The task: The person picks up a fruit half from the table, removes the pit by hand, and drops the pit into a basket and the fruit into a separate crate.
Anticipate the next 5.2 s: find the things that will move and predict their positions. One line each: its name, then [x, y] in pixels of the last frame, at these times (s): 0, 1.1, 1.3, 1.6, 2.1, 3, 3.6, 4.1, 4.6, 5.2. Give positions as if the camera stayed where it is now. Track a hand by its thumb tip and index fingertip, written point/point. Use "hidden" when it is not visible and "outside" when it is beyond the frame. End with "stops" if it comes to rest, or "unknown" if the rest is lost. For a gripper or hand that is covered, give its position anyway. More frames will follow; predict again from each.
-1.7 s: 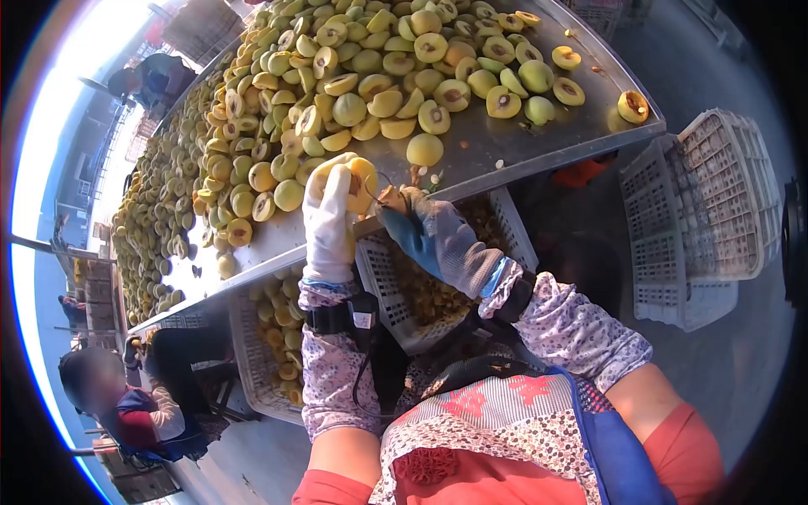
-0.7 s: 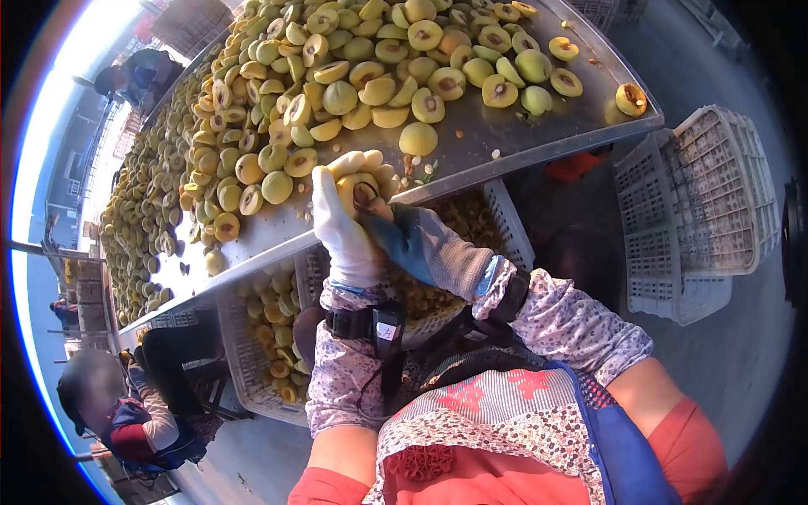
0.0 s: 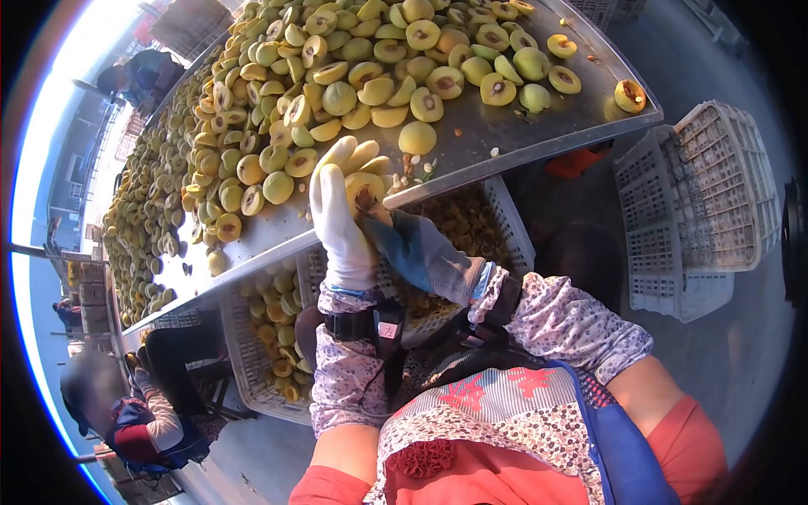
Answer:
pitting knife with orange handle: [376, 211] [409, 242] [414, 236] [422, 226] [389, 195] [388, 211] [393, 256] [404, 226] [412, 164] [391, 188]
yellow-green peach half: [417, 138] [417, 138] [424, 133] [381, 131] [373, 178] [376, 190] [279, 227] hidden hidden hidden
yellow-green peach half: [324, 130] [324, 130] [324, 130] [324, 130] [324, 130] [324, 130] [324, 130] [327, 130] [361, 172] [360, 182]
left hand: [321, 164]/[352, 148] [315, 168]/[309, 162] [442, 140]/[408, 126] [391, 132]/[380, 113] [381, 173]/[367, 143] [347, 169]/[378, 155] [247, 203]/[261, 198] [336, 137]/[311, 119] [347, 168]/[351, 135] [355, 169]/[356, 140]
right hand: [365, 223]/[371, 234] [412, 256]/[424, 245] [430, 250]/[439, 246] [447, 247]/[454, 236] [382, 218]/[388, 215] [372, 227]/[380, 227] [394, 272]/[410, 273] [410, 246]/[419, 228] [398, 177]/[396, 170] [383, 216]/[391, 199]

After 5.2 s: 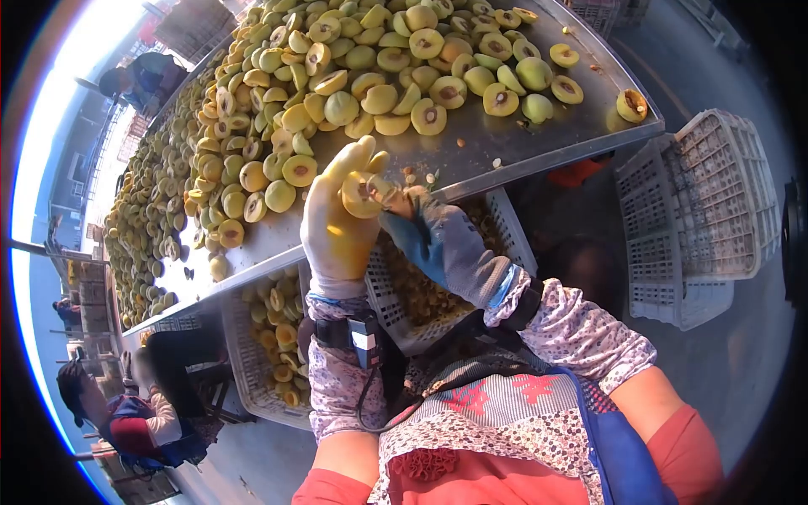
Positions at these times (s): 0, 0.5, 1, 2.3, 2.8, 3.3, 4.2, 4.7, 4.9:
pitting knife with orange handle: [394, 199] [388, 219] [384, 234] [371, 251] [406, 237] [410, 225] [382, 222] [381, 239] [370, 237]
yellow-green peach half: [364, 194] [367, 209] [367, 218] [361, 233] hidden hidden hidden hidden hidden
yellow-green peach half: [299, 170] [299, 170] [299, 170] [299, 170] [299, 170] [315, 162] [364, 211] [375, 217] [364, 223]
left hand: [359, 181]/[360, 152] [346, 186]/[360, 176] [327, 180]/[359, 178] [327, 184]/[357, 185] [232, 222]/[227, 215] [334, 172]/[321, 158] [328, 183]/[357, 171] [360, 179]/[378, 188] [335, 176]/[360, 186]
right hand: [386, 227]/[394, 211] [389, 237]/[388, 230] [374, 248]/[378, 247] [367, 263]/[396, 308] [426, 262]/[437, 249] [412, 244]/[423, 227] [376, 236]/[379, 234] [368, 242]/[397, 287] [372, 244]/[398, 298]

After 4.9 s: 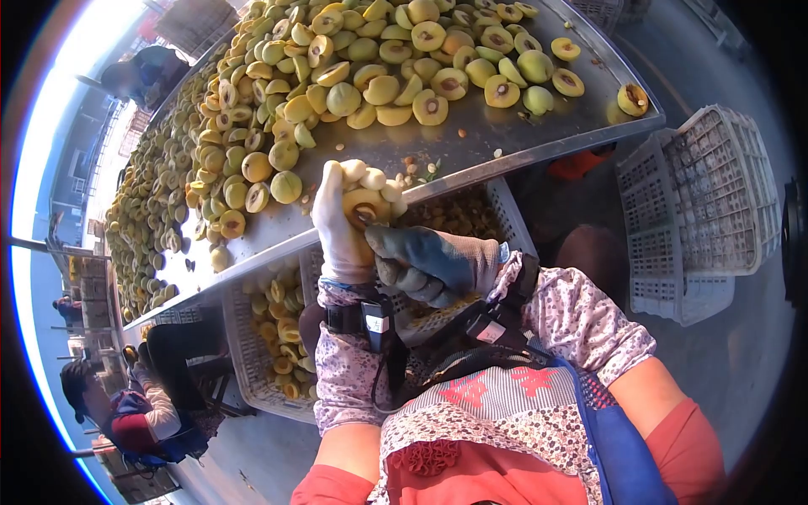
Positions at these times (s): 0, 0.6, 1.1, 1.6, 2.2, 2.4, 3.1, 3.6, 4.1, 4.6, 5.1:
pitting knife with orange handle: [371, 223] [412, 245] [414, 239] [395, 169] [426, 130] [389, 173] [377, 205] [367, 216] [373, 277] [411, 227] [396, 186]
yellow-green peach half: [343, 98] [343, 98] [344, 126] [373, 179] [344, 174] [333, 175] [358, 193] [369, 199] [293, 251] hidden hidden
yellow-green peach half: hidden hidden hidden hidden [400, 145] [430, 164] stops
yellow peach half: [362, 116] [362, 116] [362, 116] [362, 116] [362, 116] [362, 116] [362, 116] [362, 116] [362, 116] [349, 151] [370, 163]
left hand: [336, 163]/[362, 173] [333, 138]/[318, 121] [358, 130]/[340, 106] [371, 159]/[369, 149] [312, 165]/[334, 143] [345, 171]/[320, 150] [332, 167]/[354, 160] [337, 169]/[360, 176] [255, 221]/[269, 227] [345, 156]/[319, 142] [358, 159]/[358, 131]
right hand: [373, 230]/[399, 285] [422, 257]/[429, 247] [429, 256]/[427, 234] [381, 199]/[394, 148] [412, 126]/[409, 147] [378, 193]/[388, 175] [376, 220]/[375, 194] [364, 230]/[381, 274] [394, 288]/[394, 278] [418, 242]/[423, 226] [393, 206]/[399, 203]

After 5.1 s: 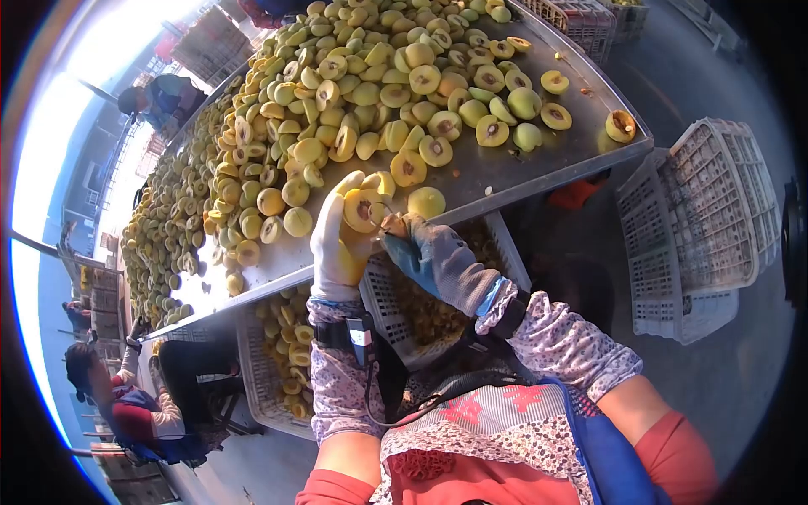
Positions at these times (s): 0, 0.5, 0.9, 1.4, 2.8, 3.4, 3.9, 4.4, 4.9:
pitting knife with orange handle: [393, 225] [386, 230] [388, 241] [380, 249] [403, 266] [401, 221] [392, 235] [393, 247] [389, 252]
yellow peach half: [364, 210] [368, 215] [373, 225] [370, 233] hidden hidden hidden hidden hidden
yellow peach half: [383, 184] [383, 184] [383, 184] [383, 184] [383, 184] [374, 199] [374, 224] [381, 230] [378, 237]
left hand: [358, 202]/[358, 176] [341, 210]/[353, 182] [345, 213]/[352, 183] [348, 204]/[368, 191] [281, 230]/[266, 224] [371, 197]/[365, 182] [358, 212]/[368, 193] [381, 222]/[373, 202] [359, 211]/[377, 206]
right hand: [390, 242]/[396, 240] [376, 248]/[381, 245] [375, 250]/[376, 259] [368, 251]/[373, 270] [404, 282]/[415, 268] [399, 238]/[408, 236] [388, 250]/[397, 249] [378, 255]/[383, 268] [377, 260]/[382, 270]

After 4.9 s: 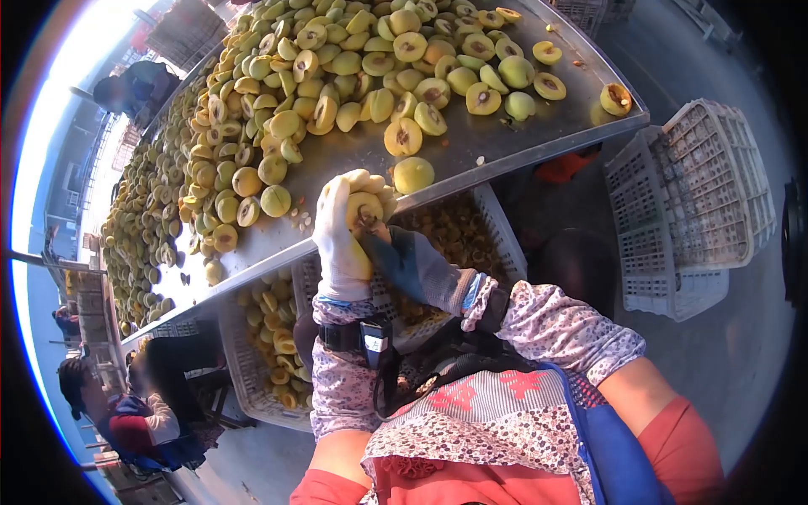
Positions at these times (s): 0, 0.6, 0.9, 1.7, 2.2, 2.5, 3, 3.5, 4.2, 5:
pitting knife with orange handle: [376, 227] [379, 214] [374, 220] [381, 207] [377, 221] [375, 227] [372, 235] [370, 238] [363, 247] [401, 256]
yellow peach half: [364, 211] [354, 198] [354, 205] [360, 210] [355, 214] [355, 219] [350, 223] [353, 224] [346, 231] hidden
left hand: [342, 184]/[362, 178] [317, 182]/[351, 164] [306, 182]/[362, 175] [342, 193]/[356, 166] [314, 195]/[363, 182] [308, 196]/[353, 181] [307, 192]/[354, 194] [315, 187]/[356, 195] [309, 191]/[341, 202] [315, 190]/[308, 178]
right hand: [364, 237]/[368, 248] [365, 235]/[370, 225] [367, 236]/[374, 220] [371, 227]/[368, 232] [365, 240]/[365, 231] [364, 248]/[367, 238] [361, 265]/[356, 248] [357, 252]/[363, 262] [355, 263]/[367, 278] [405, 272]/[413, 254]

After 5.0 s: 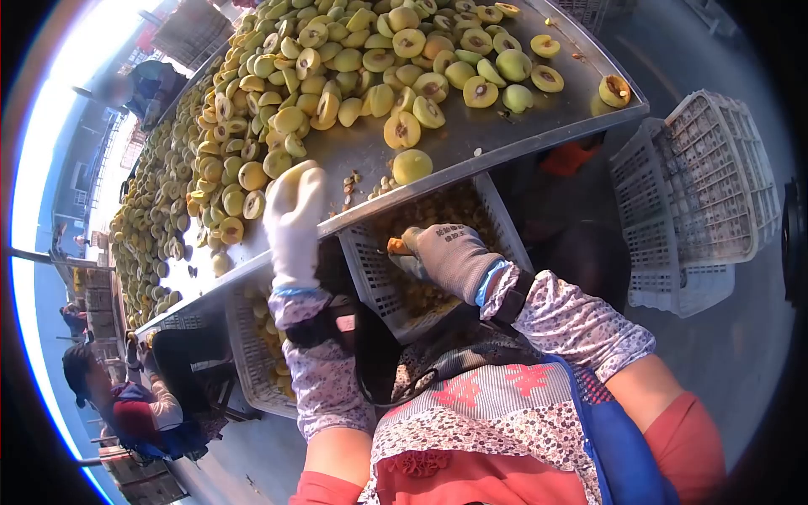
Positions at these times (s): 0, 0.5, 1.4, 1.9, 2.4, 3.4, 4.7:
pitting knife with orange handle: [399, 246] [405, 209] [376, 200] [376, 207] [377, 216] [371, 220] [394, 224]
yellow-green peach half: [412, 167] [350, 169] [363, 182] [361, 186] [365, 196] [364, 203] hidden
left hand: [315, 181]/[308, 170] [354, 158]/[344, 142] [336, 161]/[363, 151] [331, 165]/[363, 159] [346, 161]/[375, 172] [351, 170]/[378, 183] [286, 179]/[275, 178]
right hand: [403, 261]/[412, 244] [412, 228]/[418, 216] [371, 214]/[387, 203] [360, 220]/[368, 240] [363, 220]/[379, 253] [360, 223]/[387, 264] [396, 242]/[407, 226]

